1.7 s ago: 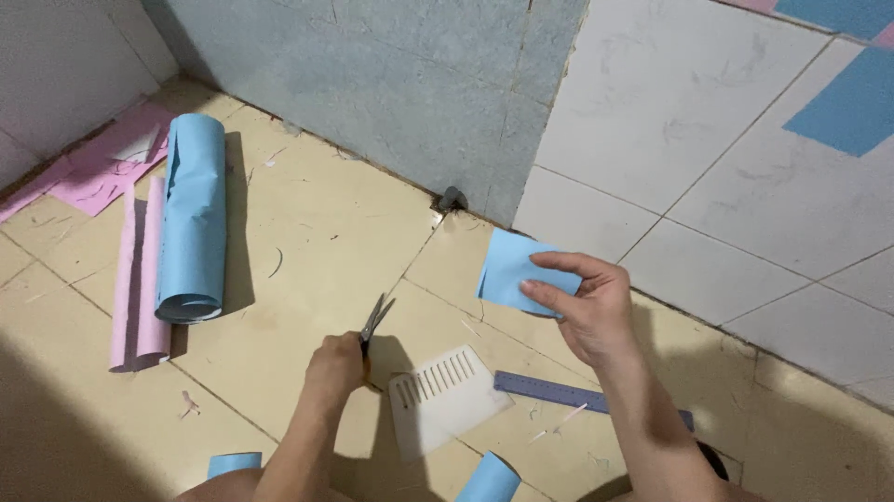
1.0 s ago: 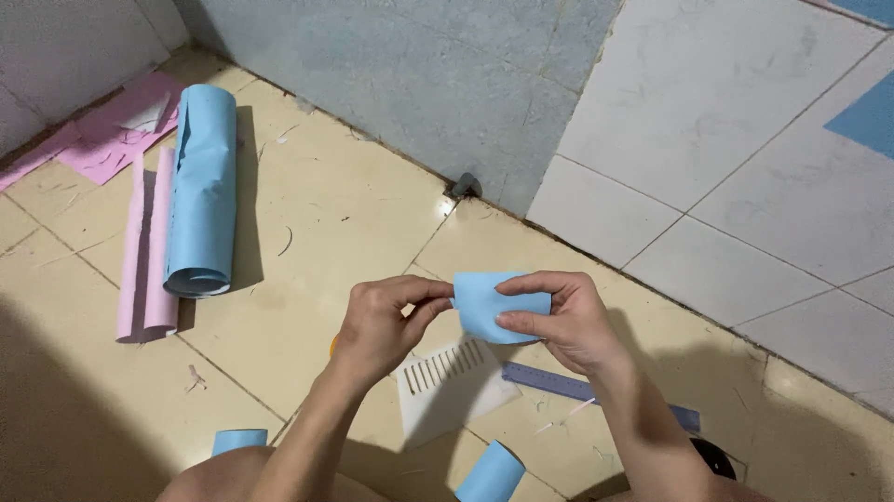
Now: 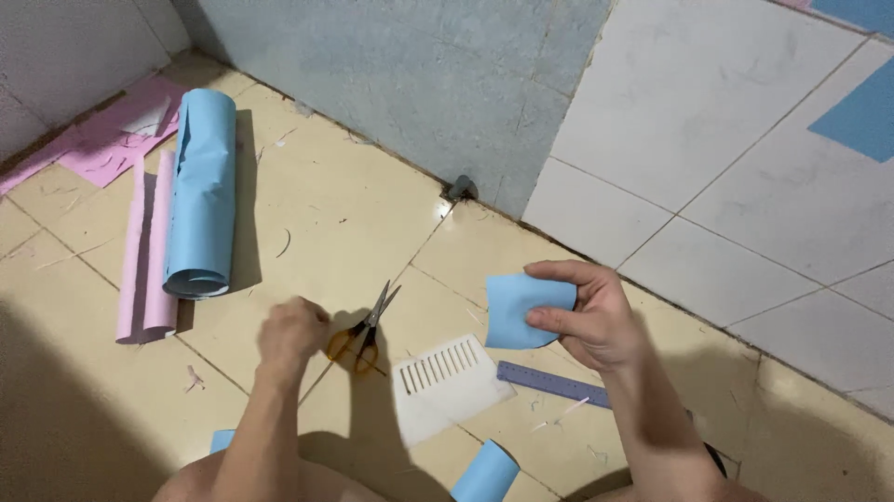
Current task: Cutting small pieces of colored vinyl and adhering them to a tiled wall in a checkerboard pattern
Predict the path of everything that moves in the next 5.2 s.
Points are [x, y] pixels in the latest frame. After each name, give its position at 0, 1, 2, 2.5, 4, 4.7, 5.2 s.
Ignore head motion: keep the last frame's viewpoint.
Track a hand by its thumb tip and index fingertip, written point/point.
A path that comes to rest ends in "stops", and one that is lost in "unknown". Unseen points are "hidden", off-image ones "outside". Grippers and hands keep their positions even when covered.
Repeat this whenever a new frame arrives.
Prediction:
orange-handled scissors: [367, 328] [367, 328] [368, 318] [445, 300] [481, 325] [364, 310] [368, 349]
small blue vinyl rectangle: [527, 310] [468, 291] [535, 283] [555, 274] [555, 285] [578, 291] [524, 310]
thin blue vinyl sliver: hidden [387, 241] [424, 273] [439, 286] [474, 305] [474, 298] [474, 293]
left hand: [331, 327]/[328, 326] [425, 285]/[398, 242] [346, 340]/[358, 308] [447, 340]/[440, 291] [476, 365]/[483, 325] [358, 344]/[349, 308] [471, 340]/[476, 300]
right hand: [530, 323]/[534, 271] [493, 336]/[496, 321] [544, 288]/[555, 251] [571, 273]/[576, 252] [562, 287]/[573, 253] [580, 301]/[591, 263] [526, 318]/[526, 286]

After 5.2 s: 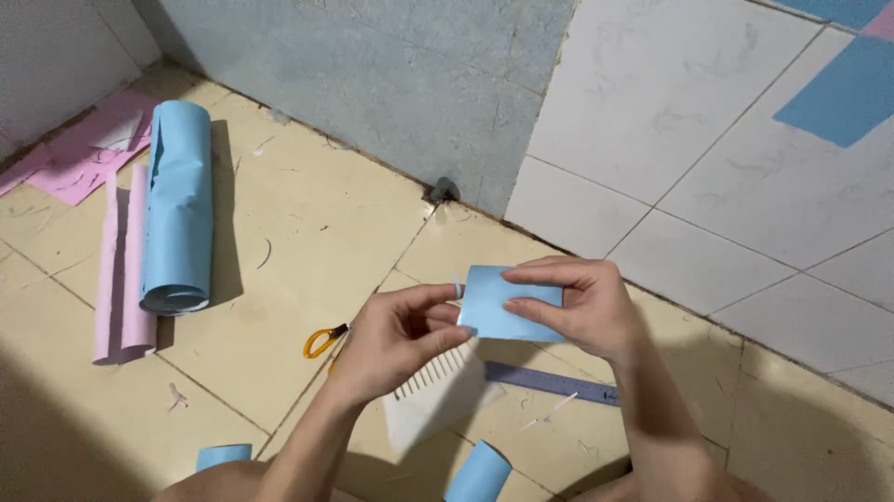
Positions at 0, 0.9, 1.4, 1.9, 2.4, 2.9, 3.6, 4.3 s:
small blue vinyl rectangle: [508, 303] [502, 323] [501, 339] [516, 306] [677, 323] [789, 249] [669, 44] [667, 50]
thin blue vinyl sliver: [458, 289] [423, 280] [368, 254] [479, 265] [696, 285] [817, 152] outside outside
left hand: [458, 335]/[461, 295] [443, 317]/[427, 288] [386, 279]/[373, 266] [418, 313]/[414, 318] [675, 354]/[688, 318] [817, 202]/[833, 198] [650, 25]/outside [654, 11]/outside
right hand: [511, 311]/[509, 279] [515, 360]/[496, 292] [518, 377]/[491, 308] [550, 334]/[513, 288] [727, 314]/[609, 308] [867, 224]/[789, 212] [703, 37]/[713, 38] [705, 32]/[716, 34]

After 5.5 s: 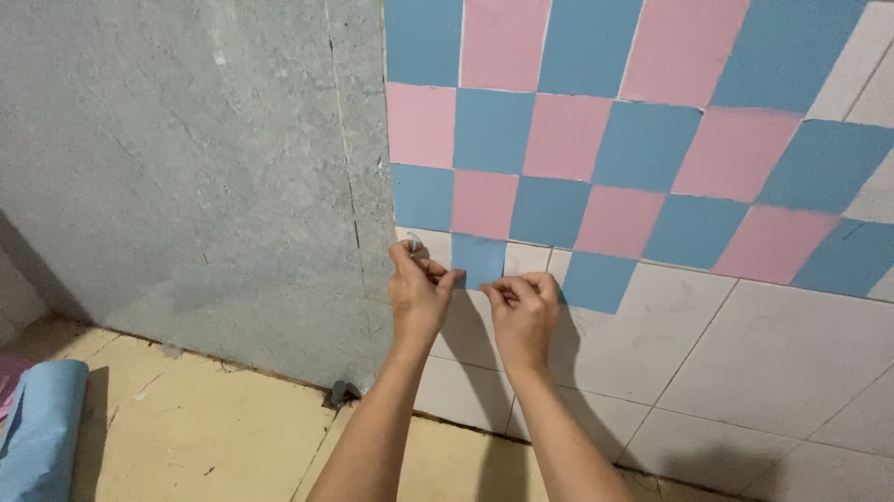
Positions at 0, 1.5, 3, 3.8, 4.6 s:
left hand: [457, 276]/[418, 250] [461, 270]/[427, 252] [457, 261]/[423, 240] [460, 254]/[418, 241] [465, 245]/[414, 237]
right hand: [485, 289]/[497, 290] [479, 275]/[505, 263] [492, 266]/[495, 271] stops

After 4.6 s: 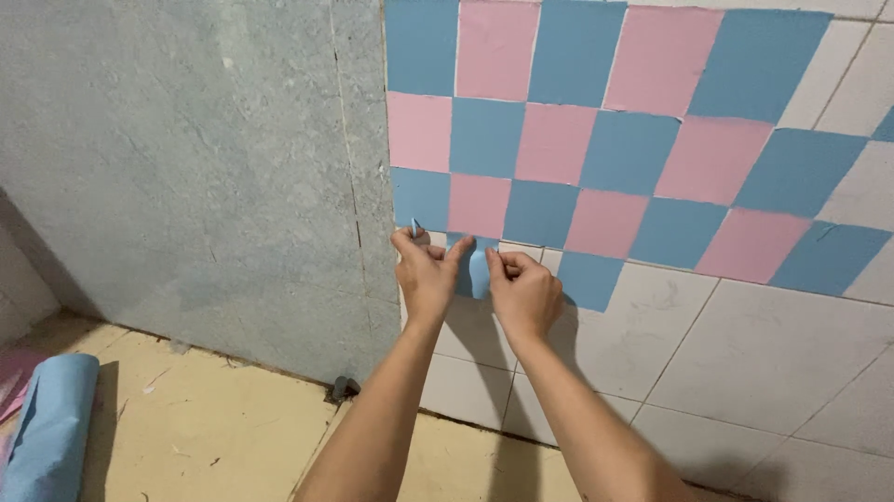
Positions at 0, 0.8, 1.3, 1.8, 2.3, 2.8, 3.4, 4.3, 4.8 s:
thin blue vinyl sliver: [415, 227] [415, 229] [419, 230] [416, 232] [409, 244] [413, 247] [405, 249] [404, 247] [435, 247]
left hand: [469, 242]/[419, 234] [467, 251]/[424, 236] [466, 250]/[425, 239] [465, 251]/[425, 239] [461, 252]/[415, 245] [460, 271]/[418, 254] [462, 278]/[408, 250] [455, 287]/[406, 248] [476, 297]/[433, 250]
right hand: [493, 256]/[497, 265] [495, 257]/[499, 266] [494, 257]/[498, 264] [494, 257]/[497, 264] [492, 259]/[501, 270] [484, 282]/[503, 274] [480, 294]/[474, 264] [509, 337]/[490, 290] [502, 327]/[484, 280]

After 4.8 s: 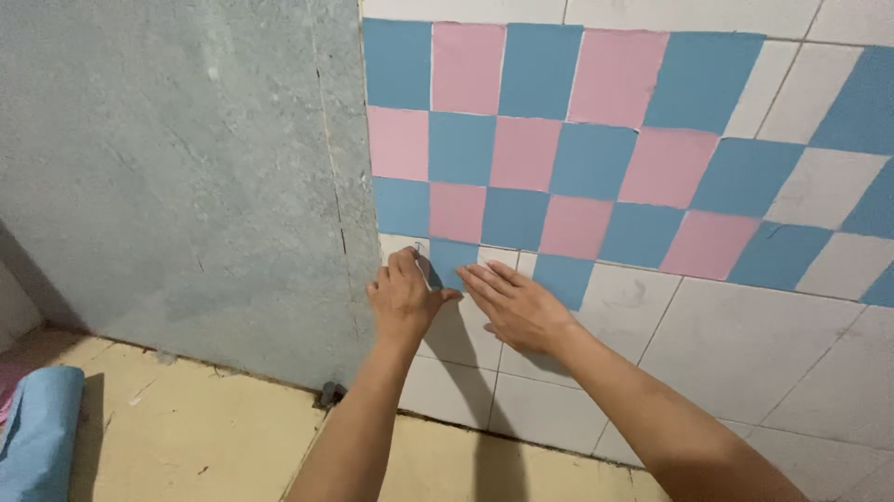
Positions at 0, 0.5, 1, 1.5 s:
left hand: [458, 300]/[414, 255] [450, 300]/[401, 255] [446, 284]/[404, 246] [445, 263]/[382, 232]

